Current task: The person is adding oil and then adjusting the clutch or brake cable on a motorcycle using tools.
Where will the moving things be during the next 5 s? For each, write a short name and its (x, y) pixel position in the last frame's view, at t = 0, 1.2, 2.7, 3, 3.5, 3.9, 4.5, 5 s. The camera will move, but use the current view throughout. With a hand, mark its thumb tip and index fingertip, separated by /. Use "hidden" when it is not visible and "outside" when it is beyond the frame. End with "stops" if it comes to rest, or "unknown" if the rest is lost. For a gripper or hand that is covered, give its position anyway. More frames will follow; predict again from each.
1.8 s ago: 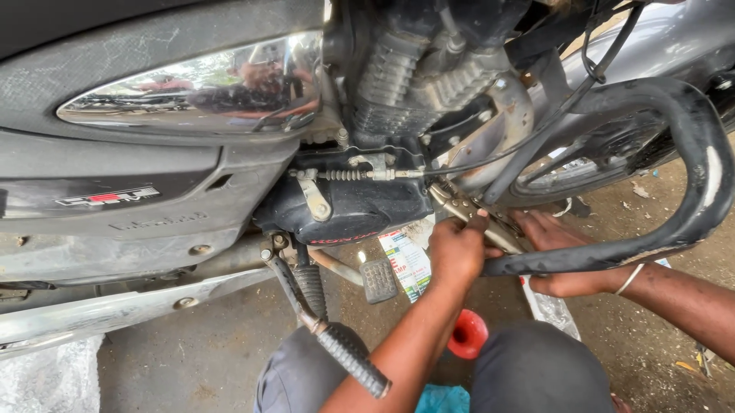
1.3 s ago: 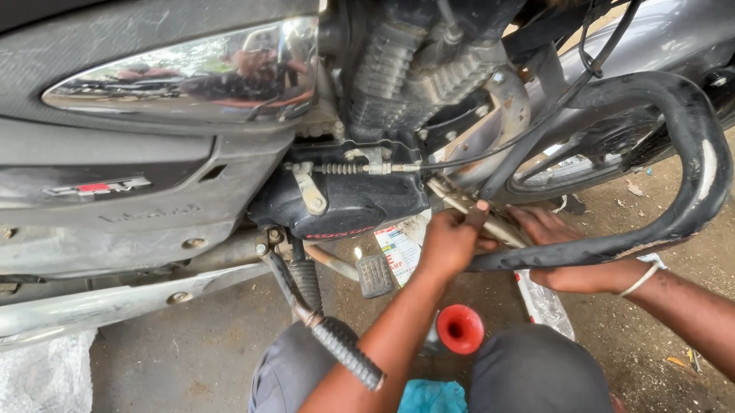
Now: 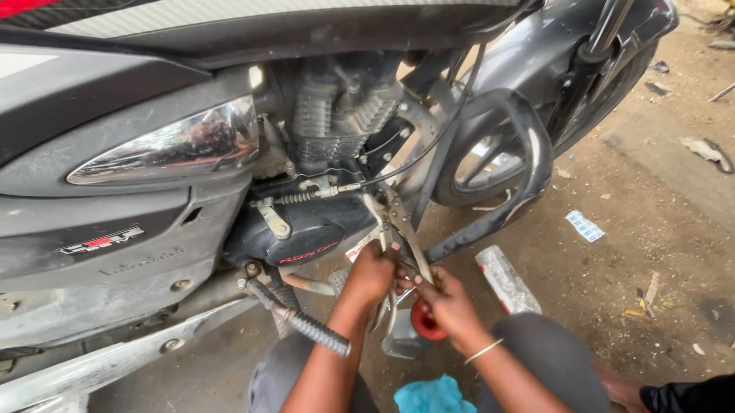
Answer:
metal locking pliers: (394, 233) (403, 227) (412, 211) (412, 208) (398, 212) (394, 223) (362, 222) (354, 210)
left hand: (399, 244)/(402, 253) (421, 236)/(426, 256) (425, 231)/(438, 234) (427, 220)/(436, 230) (407, 205)/(421, 217) (390, 210)/(401, 226) (312, 264)/(292, 235) (359, 266)/(271, 207)
right hand: (417, 287)/(410, 278) (395, 297)/(429, 249) (396, 253)/(434, 238) (402, 251)/(435, 230) (394, 273)/(426, 219) (399, 250)/(392, 254) (378, 234)/(348, 222) (368, 232)/(341, 195)

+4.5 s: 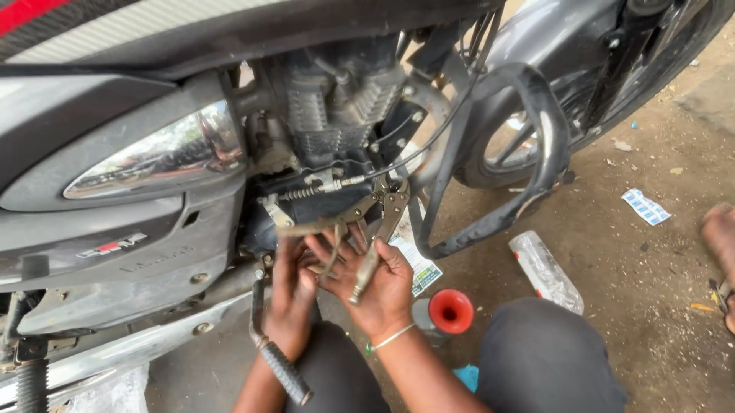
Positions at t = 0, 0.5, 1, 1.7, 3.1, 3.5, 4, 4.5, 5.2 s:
metal locking pliers: (362, 227) (347, 218) (386, 259) (386, 253) (377, 236) (380, 228) (376, 223) (383, 231) (381, 225)
left hand: (309, 273)/(295, 239) (351, 280)/(254, 219) (369, 325)/(315, 266) (339, 285)/(357, 300) (368, 276)/(332, 254) (339, 237)/(324, 242) (364, 227)/(348, 247) (377, 255)/(349, 261) (379, 240)/(351, 249)
right hand: (379, 241)/(348, 227) (363, 242)/(334, 201) (374, 296)/(344, 229) (370, 274)/(376, 271) (392, 210)/(357, 228) (373, 230)/(343, 231) (385, 230)/(364, 228) (380, 241)/(376, 246) (377, 226)/(371, 237)

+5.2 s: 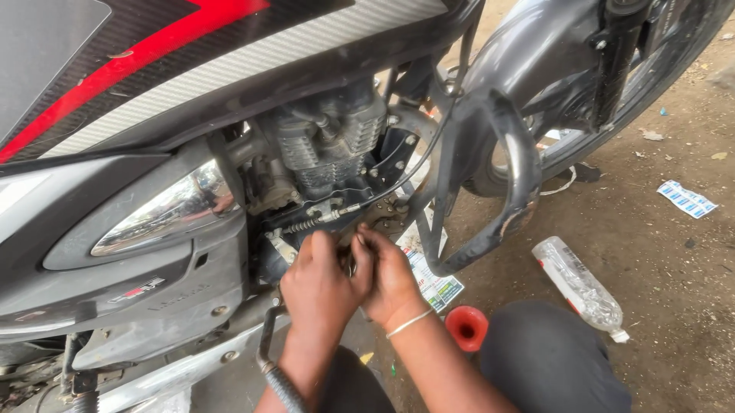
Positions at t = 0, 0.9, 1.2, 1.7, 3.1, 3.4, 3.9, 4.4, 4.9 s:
metal locking pliers: (362, 227) (364, 226) (360, 225) (370, 220) (459, 326) (459, 340) (473, 320) (494, 296) outside
left hand: (357, 240)/(332, 251) (359, 253)/(336, 255) (350, 250)/(332, 251) (337, 233)/(328, 244) (404, 182)/(391, 161) (405, 166)/(392, 150) (399, 165)/(393, 167) (396, 159)/(386, 152) (453, 358)/(429, 336)
right hand: (362, 229)/(356, 239) (360, 238)/(347, 245) (357, 238)/(344, 243) (359, 227)/(344, 232) (469, 381)/(449, 354) (473, 394)/(453, 364) (497, 381)/(468, 356) (520, 368)/(495, 349) (697, 323)/(708, 317)

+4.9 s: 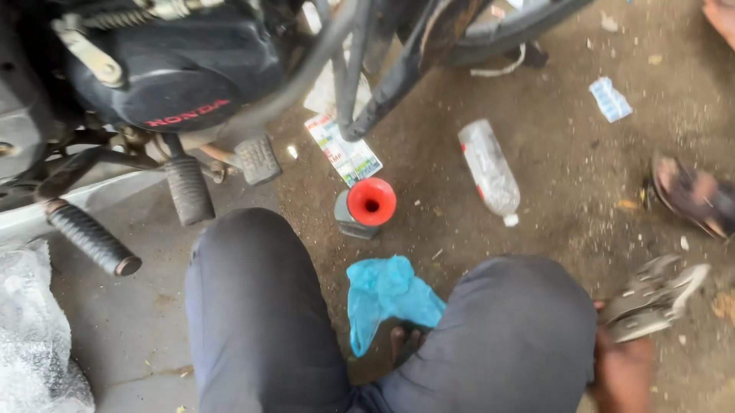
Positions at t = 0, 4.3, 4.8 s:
grey oil bottle with red funnel: (363, 210) outside outside
left hand: outside/(242, 371) outside outside

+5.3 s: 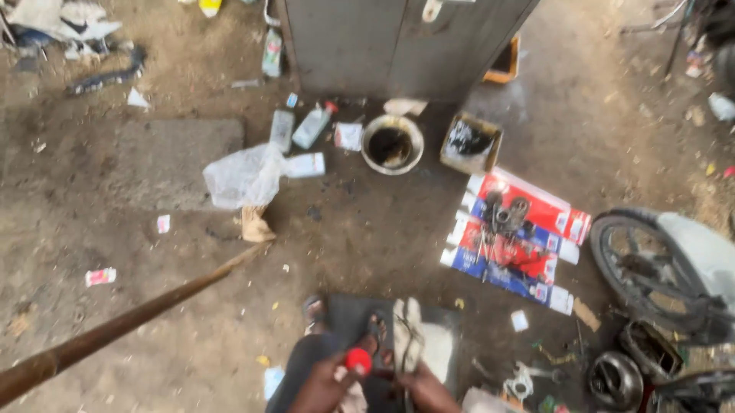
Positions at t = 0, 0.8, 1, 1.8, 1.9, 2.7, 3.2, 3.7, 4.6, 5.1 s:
metal locking pliers: (407, 338) (483, 310) (483, 310) (483, 310) (483, 310) (483, 310) (483, 310) (483, 310) hidden hidden
red bottle cap: (357, 363) (345, 358) (365, 364) (367, 346) (367, 342) (412, 326) (408, 324) (391, 333) (379, 348) (375, 343)
small beige rag: (351, 396) (346, 395) (360, 401) (356, 401) (356, 397) (418, 379) (425, 372) (403, 387) (417, 382) (428, 329)
left hand: (359, 371)/(357, 349) (343, 365)/(346, 344) (365, 374)/(369, 347) (372, 358)/(362, 345) (371, 358)/(360, 343) (424, 340)/(410, 327) (417, 328)/(400, 327) (396, 341)/(383, 328) (385, 351)/(379, 349) (383, 343)/(376, 345)
right hand: (399, 372)/(394, 356) (445, 344)/(446, 332) (375, 373)/(371, 353) (376, 353)/(375, 335) (376, 353)/(376, 336) (420, 336)/(409, 324) (417, 325)/(410, 316) (402, 336)/(398, 324) (383, 347)/(372, 341) (379, 332)/(371, 344)

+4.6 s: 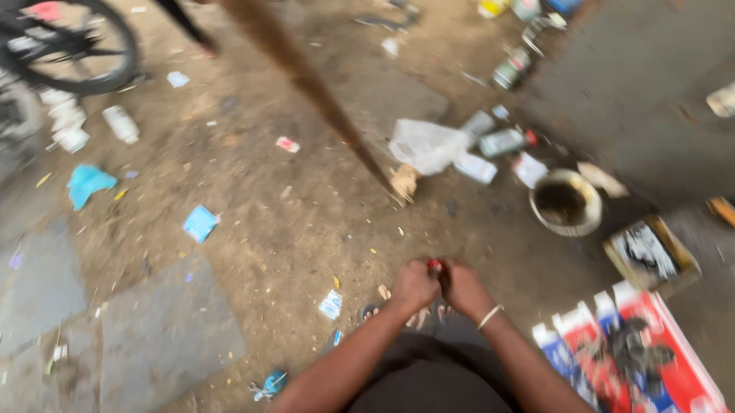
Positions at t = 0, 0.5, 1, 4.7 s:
red bottle cap: (434, 267) (435, 264) (452, 303) hidden
small beige rag: (423, 314) (471, 304) (464, 333) (100, 282)
left hand: (435, 271)/(432, 270) (443, 263)/(434, 265) (484, 320)/(430, 300) (93, 266)/(89, 276)
right hand: (437, 269)/(436, 260) (443, 267)/(430, 266) (452, 301)/(437, 299) unknown

